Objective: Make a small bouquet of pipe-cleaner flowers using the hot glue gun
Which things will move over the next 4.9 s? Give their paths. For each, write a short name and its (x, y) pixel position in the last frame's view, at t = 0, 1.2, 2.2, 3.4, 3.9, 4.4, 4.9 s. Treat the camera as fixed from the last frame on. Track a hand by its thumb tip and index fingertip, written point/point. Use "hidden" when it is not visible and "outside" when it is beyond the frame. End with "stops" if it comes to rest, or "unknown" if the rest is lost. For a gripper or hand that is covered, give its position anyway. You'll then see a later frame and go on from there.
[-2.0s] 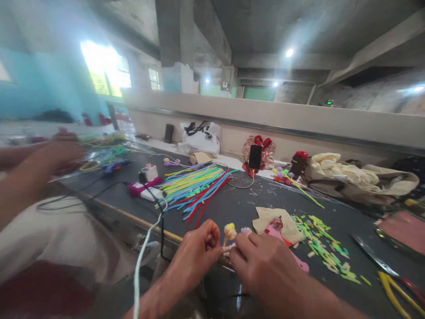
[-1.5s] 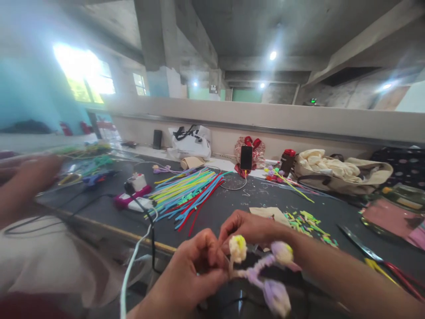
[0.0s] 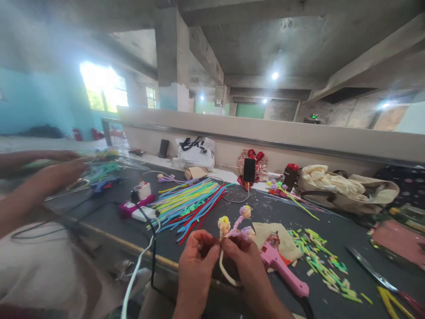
cream and purple pipe-cleaner flower bunch: (230, 234) (226, 237) (223, 243) (213, 242) (213, 246) (216, 245) (222, 245)
left hand: (220, 242)/(209, 240) (223, 250)/(222, 256) (220, 252)/(218, 254) (219, 250)/(216, 249) (218, 253)/(211, 251) (220, 257)/(213, 254) (224, 259)/(223, 246)
right hand: (224, 240)/(222, 246) (223, 242)/(225, 247) (226, 238)/(226, 246) (220, 256)/(221, 250) (218, 259)/(218, 264) (223, 265)/(221, 273) (225, 258)/(225, 266)

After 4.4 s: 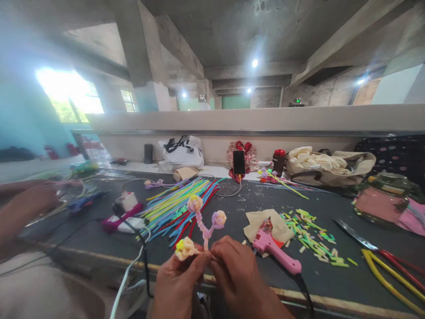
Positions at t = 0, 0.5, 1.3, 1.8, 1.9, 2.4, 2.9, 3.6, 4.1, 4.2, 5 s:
cream and purple pipe-cleaner flower bunch: (205, 244) (212, 242) (205, 252) (196, 262) (196, 262) (202, 306) (208, 318) (209, 281) (211, 289) (211, 296) (209, 288)
left hand: (209, 254)/(203, 253) (214, 256)/(213, 243) (197, 253)/(208, 255) (207, 262)/(208, 263) (205, 259)/(208, 262) (196, 272)/(201, 292) (216, 302)/(216, 318) (212, 277)/(207, 285) (210, 291)/(209, 293) (211, 300)/(211, 299) (212, 287)/(216, 292)
right hand: (212, 262)/(211, 270) (216, 254)/(217, 262) (213, 262)/(211, 270) (217, 265)/(215, 271) (216, 264)/(215, 270) (224, 289)/(220, 295) (231, 292)/(235, 295) (229, 291)/(228, 290) (221, 286)/(222, 296) (217, 284)/(221, 291) (210, 266)/(208, 272)

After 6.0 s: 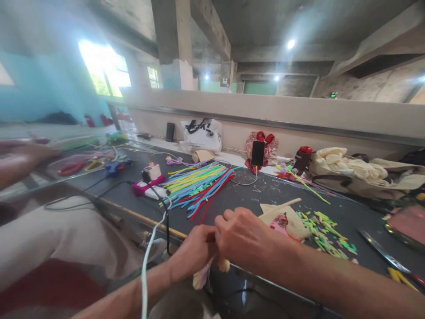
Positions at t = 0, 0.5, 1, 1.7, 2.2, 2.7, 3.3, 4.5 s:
cream and purple pipe-cleaner flower bunch: (214, 264) (223, 254) (223, 263) (223, 274) (219, 261) (216, 272) (213, 271) (213, 265)
left hand: (218, 247)/(220, 255) (223, 247)/(225, 252) (224, 258)/(228, 267) (225, 270)/(224, 276) (218, 245)/(223, 257) (222, 267)/(220, 276) (221, 262)/(216, 271) (219, 255)/(216, 256)
right hand: (226, 240)/(229, 247) (236, 253)/(239, 263) (231, 249)/(228, 252) (228, 255)/(225, 258) (225, 243)/(223, 248) (223, 255)/(220, 256) (234, 238)/(234, 238) (237, 264)/(239, 277)

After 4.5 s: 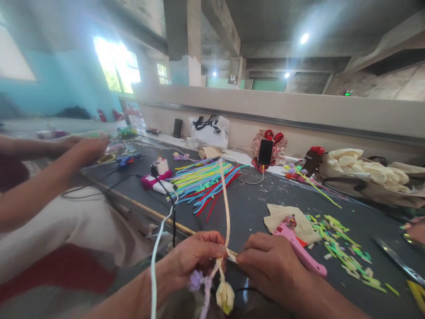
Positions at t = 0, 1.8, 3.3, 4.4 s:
cream and purple pipe-cleaner flower bunch: (220, 262) (219, 275) (233, 269) (220, 270)
left hand: (226, 253)/(222, 253) (228, 257)/(225, 259) (237, 278)/(240, 273) (233, 255)/(231, 258)
right hand: (244, 263)/(246, 277) (225, 270)/(230, 270) (234, 253)/(231, 251) (246, 262)/(244, 265)

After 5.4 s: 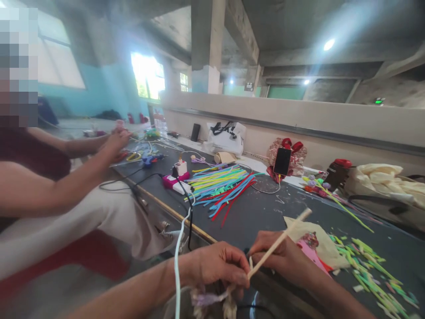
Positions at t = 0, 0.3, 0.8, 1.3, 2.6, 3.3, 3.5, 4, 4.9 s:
cream and purple pipe-cleaner flower bunch: (243, 282) (242, 281) (236, 284) (237, 280) (244, 270) (244, 260) (245, 262) (234, 264) (249, 278)
left hand: (253, 281)/(250, 284) (247, 279)/(251, 286) (253, 271)/(254, 278) (253, 268)/(256, 277) (255, 257)/(256, 265) (253, 242)/(255, 254) (252, 243)/(254, 254) (242, 245)/(242, 256) (263, 265)/(263, 281)
right hand: (252, 257)/(250, 265) (247, 253)/(244, 261) (264, 254)/(258, 252) (266, 249)/(270, 254) (271, 245)/(265, 226) (255, 268)/(249, 270) (258, 265)/(259, 274) (271, 313)/(269, 318) (267, 258)/(264, 270)

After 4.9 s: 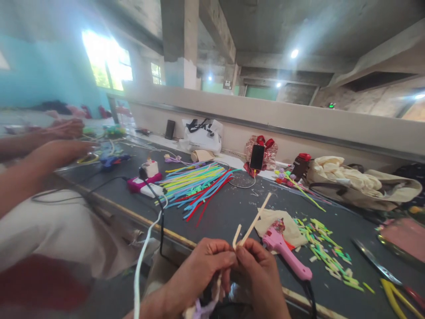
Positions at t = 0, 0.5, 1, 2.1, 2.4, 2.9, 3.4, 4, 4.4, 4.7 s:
cream and purple pipe-cleaner flower bunch: (222, 273) (221, 263) (221, 264) (236, 273) (240, 269) (247, 276) (257, 256) (256, 250) (246, 256) (241, 248)
left hand: (236, 258)/(235, 273) (233, 244)/(237, 254) (231, 243)/(236, 249) (249, 268)/(247, 265) (253, 259)/(249, 264) (257, 264)/(256, 270) (269, 248)/(266, 254) (265, 250)/(263, 257) (256, 246)/(257, 251) (253, 239)/(249, 241)
right hand: (239, 250)/(237, 262) (243, 241)/(239, 242) (235, 240)/(231, 243) (250, 254)/(249, 262) (253, 256)/(251, 264) (260, 256)/(256, 255) (266, 246)/(266, 247) (264, 242)/(264, 254) (258, 240)/(260, 251) (262, 237)/(262, 239)

